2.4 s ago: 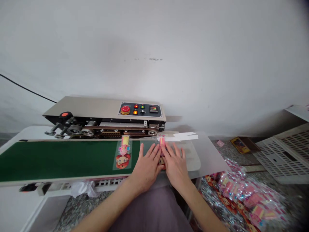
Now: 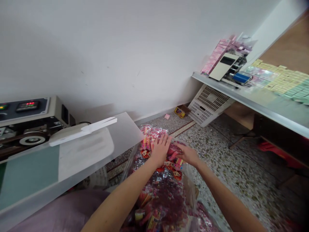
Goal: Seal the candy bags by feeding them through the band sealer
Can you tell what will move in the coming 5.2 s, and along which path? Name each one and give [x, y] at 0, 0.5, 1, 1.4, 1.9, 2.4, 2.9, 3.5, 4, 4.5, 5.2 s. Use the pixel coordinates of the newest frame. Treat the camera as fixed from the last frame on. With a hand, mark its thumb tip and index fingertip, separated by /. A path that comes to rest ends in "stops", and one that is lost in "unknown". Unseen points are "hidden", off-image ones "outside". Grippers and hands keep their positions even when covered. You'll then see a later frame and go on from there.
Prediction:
bunch of candy bags: [169, 158] [169, 159] [175, 152] [183, 148] [139, 133] [95, 137] [108, 142] [105, 147] [106, 145] [108, 144] [107, 143]
cartoon candy bag: hidden hidden hidden hidden hidden hidden hidden [58, 157] [40, 166] outside outside
cartoon candy bag: hidden hidden hidden hidden hidden hidden hidden hidden [64, 162] [57, 161] outside
left hand: [165, 152]/[170, 137] [159, 155]/[161, 151] [166, 152]/[167, 146] [172, 149]/[173, 137] [116, 132]/[121, 121] [69, 142]/[76, 124] [82, 141]/[81, 128] [70, 167]/[75, 148] [48, 179]/[56, 156] [69, 171]/[74, 149] [61, 180]/[72, 157]
right hand: [176, 155]/[173, 144] [175, 155]/[171, 147] [180, 149]/[175, 142] [186, 143]/[180, 138] [137, 122]/[131, 113] [91, 129]/[86, 124] [101, 128]/[98, 122] [98, 128]/[96, 123] [95, 129]/[95, 124] [93, 129]/[93, 124] [80, 137]/[78, 130]

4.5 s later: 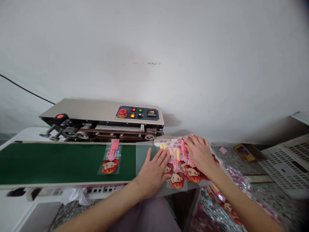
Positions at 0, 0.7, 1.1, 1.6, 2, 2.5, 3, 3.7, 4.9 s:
bunch of candy bags: [188, 161] [191, 161] [192, 160] [191, 159] [193, 159] [195, 159] [194, 159] [193, 158] [191, 158]
cartoon candy bag: [166, 160] [122, 157] [122, 157] [122, 157] hidden hidden hidden hidden hidden
cartoon candy bag: hidden [170, 163] [163, 163] [158, 158] [130, 157] [130, 157] [130, 157] hidden hidden
cartoon candy bag: hidden hidden [173, 165] [172, 161] [171, 161] [164, 159] [150, 157] [75, 158] hidden
cartoon candy bag: hidden hidden hidden hidden hidden hidden [168, 162] [163, 160] [159, 158]
left hand: [173, 174]/[171, 155] [173, 181]/[173, 161] [174, 173]/[173, 157] [160, 168]/[165, 154] [163, 167]/[165, 155] [164, 162]/[168, 150] [152, 161]/[156, 149] [167, 179]/[167, 161] [165, 170]/[167, 155]
right hand: [188, 144]/[183, 138] [178, 147]/[174, 139] [181, 158]/[178, 148] [178, 159]/[175, 148] [176, 158]/[173, 148] [177, 160]/[174, 149] [165, 159]/[165, 147] [176, 159]/[176, 148] [173, 146]/[167, 140]

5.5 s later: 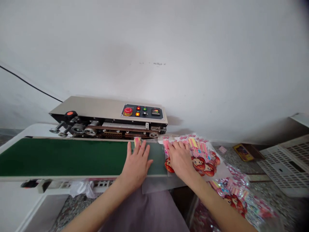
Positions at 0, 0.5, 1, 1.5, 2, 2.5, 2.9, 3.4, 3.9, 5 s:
cartoon candy bag: [137, 153] [89, 152] [89, 152] hidden hidden hidden hidden hidden hidden hidden
cartoon candy bag: [168, 156] [168, 155] [164, 155] [154, 153] [106, 153] [106, 153] hidden hidden hidden hidden
cartoon candy bag: hidden hidden [178, 157] [170, 156] [165, 155] [132, 153] [132, 153] [132, 153] hidden hidden
cartoon candy bag: hidden hidden hidden hidden [180, 156] [172, 157] [161, 153] [121, 152] [121, 152] hidden
cartoon candy bag: hidden hidden hidden hidden hidden hidden [185, 153] [173, 154] [154, 153] [37, 153]
cartoon candy bag: hidden hidden hidden hidden hidden hidden hidden [183, 156] [169, 154] [125, 152]
left hand: [156, 159]/[153, 148] [169, 164]/[172, 152] [168, 160]/[168, 151] [157, 158]/[157, 147] [171, 166]/[172, 153] [168, 163]/[167, 151] [167, 165]/[166, 151] [177, 164]/[179, 151] [163, 161]/[162, 148] [164, 160]/[166, 150]
right hand: [170, 149]/[168, 145] [175, 143]/[169, 139] [180, 158]/[175, 155] [167, 155]/[169, 146] [186, 155]/[177, 146] [182, 149]/[178, 143] [178, 155]/[176, 145] [185, 156]/[182, 148] [171, 155]/[173, 146] [179, 160]/[172, 154]

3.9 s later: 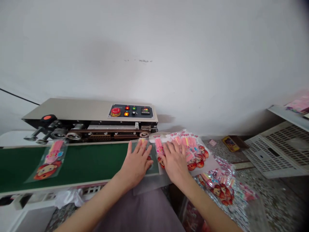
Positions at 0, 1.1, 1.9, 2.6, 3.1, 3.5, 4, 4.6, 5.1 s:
cartoon candy bag: [144, 153] [3, 167] hidden hidden hidden hidden hidden hidden hidden
cartoon candy bag: [160, 153] [114, 155] [114, 155] hidden hidden hidden hidden hidden hidden
cartoon candy bag: hidden [161, 156] [159, 153] [134, 153] [78, 158] [78, 158] hidden hidden hidden
cartoon candy bag: hidden hidden hidden [175, 153] [166, 153] [165, 154] [150, 153] [96, 156] [96, 156]
cartoon candy bag: hidden hidden hidden hidden hidden hidden [167, 152] [162, 154] [154, 153]
cartoon candy bag: hidden hidden hidden hidden hidden hidden hidden [172, 167] [168, 178]
left hand: [154, 160]/[153, 147] [155, 159]/[156, 149] [163, 167]/[163, 151] [146, 158]/[143, 146] [174, 165]/[173, 153] [172, 165]/[172, 151] [153, 164]/[156, 152] [163, 161]/[165, 150] [157, 156]/[160, 148]
right hand: [162, 153]/[164, 144] [169, 157]/[163, 152] [159, 141]/[153, 141] [169, 156]/[169, 144] [169, 142]/[163, 139] [174, 137]/[165, 134] [168, 152]/[168, 143] [171, 151]/[169, 148] [168, 154]/[166, 146]

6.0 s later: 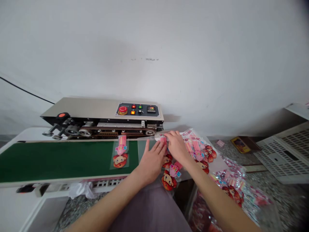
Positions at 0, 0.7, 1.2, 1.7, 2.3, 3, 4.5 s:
bunch of candy bags: [199, 152] [199, 152] [199, 152] [199, 152] [195, 149] stops
cartoon candy bag: [165, 152] [156, 152] [114, 151] [114, 151] hidden hidden hidden
cartoon candy bag: [171, 175] [170, 170] [165, 157] [166, 154] [157, 151] [104, 152] hidden
cartoon candy bag: hidden hidden hidden hidden [185, 154] [174, 156] [93, 153]
left hand: [165, 156]/[166, 145] [157, 156]/[158, 145] [164, 166]/[165, 153] [172, 163]/[170, 150] [163, 159]/[161, 147] [178, 163]/[177, 149] [167, 159]/[167, 147]
right hand: [171, 140]/[163, 136] [171, 166]/[167, 157] [167, 154]/[163, 146] [167, 141]/[161, 141] [186, 158]/[189, 147] [182, 152]/[178, 144] [184, 155]/[181, 145]

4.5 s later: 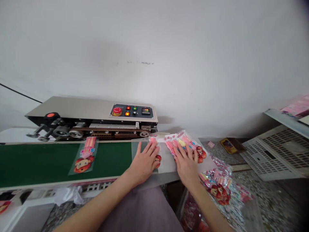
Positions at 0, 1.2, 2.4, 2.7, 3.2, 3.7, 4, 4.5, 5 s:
bunch of candy bags: [187, 148] [193, 147] [176, 150] [176, 151] [179, 152] hidden hidden hidden hidden
cartoon candy bag: [155, 153] [37, 157] hidden hidden hidden hidden hidden hidden hidden
cartoon candy bag: [174, 153] [137, 151] outside hidden hidden hidden hidden hidden hidden
cartoon candy bag: hidden [161, 152] [111, 153] [111, 153] [111, 153] hidden hidden hidden hidden
cartoon candy bag: hidden hidden [159, 152] [150, 153] [105, 155] [105, 155] [105, 155] hidden hidden
cartoon candy bag: hidden hidden [167, 152] [158, 153] [156, 154] [125, 152] [94, 155] [94, 155] hidden
cartoon candy bag: hidden hidden hidden hidden [167, 155] [157, 155] [151, 153] [110, 154] [110, 154]
cartoon candy bag: hidden hidden hidden hidden hidden [171, 152] [164, 154] [157, 153] [133, 152]
cartoon candy bag: hidden hidden hidden hidden hidden [186, 149] [186, 149] [185, 150] [156, 152]
left hand: [160, 160]/[161, 148] [145, 157]/[144, 147] [162, 158]/[162, 147] [151, 160]/[153, 147] [159, 159]/[162, 150] [152, 156]/[152, 146] [155, 159]/[156, 147] [161, 159]/[161, 147] [138, 157]/[139, 146]
right hand: [177, 156]/[174, 146] [158, 151]/[160, 143] [169, 153]/[167, 144] [158, 153]/[157, 143] [170, 154]/[171, 145] [166, 151]/[165, 142] [165, 154]/[163, 144] [179, 150]/[181, 142] [154, 157]/[154, 144]

